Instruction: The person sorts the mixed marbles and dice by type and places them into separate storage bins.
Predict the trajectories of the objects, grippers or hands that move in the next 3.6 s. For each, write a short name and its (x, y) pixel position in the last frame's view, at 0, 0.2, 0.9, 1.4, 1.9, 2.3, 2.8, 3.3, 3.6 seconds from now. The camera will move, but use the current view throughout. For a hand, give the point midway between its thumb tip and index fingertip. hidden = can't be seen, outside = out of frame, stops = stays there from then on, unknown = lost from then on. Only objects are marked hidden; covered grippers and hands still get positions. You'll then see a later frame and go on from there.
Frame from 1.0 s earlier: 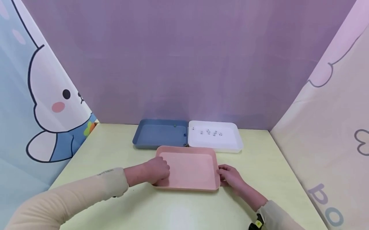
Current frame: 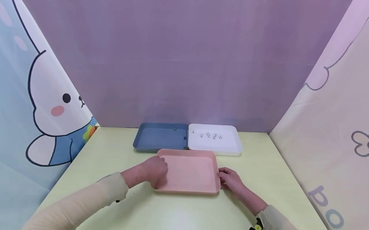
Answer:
dark blue marble: hidden hidden (176, 157) (180, 148) (184, 140) (185, 138) (186, 137) (186, 137) hidden
left hand: (156, 181) (159, 177) (176, 159) (179, 150) (183, 142) (184, 140) (186, 139) (185, 139) (181, 143)

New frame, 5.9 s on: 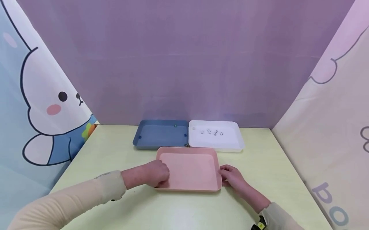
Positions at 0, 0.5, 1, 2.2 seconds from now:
left hand: (157, 181) (158, 179) (161, 170) (183, 140)

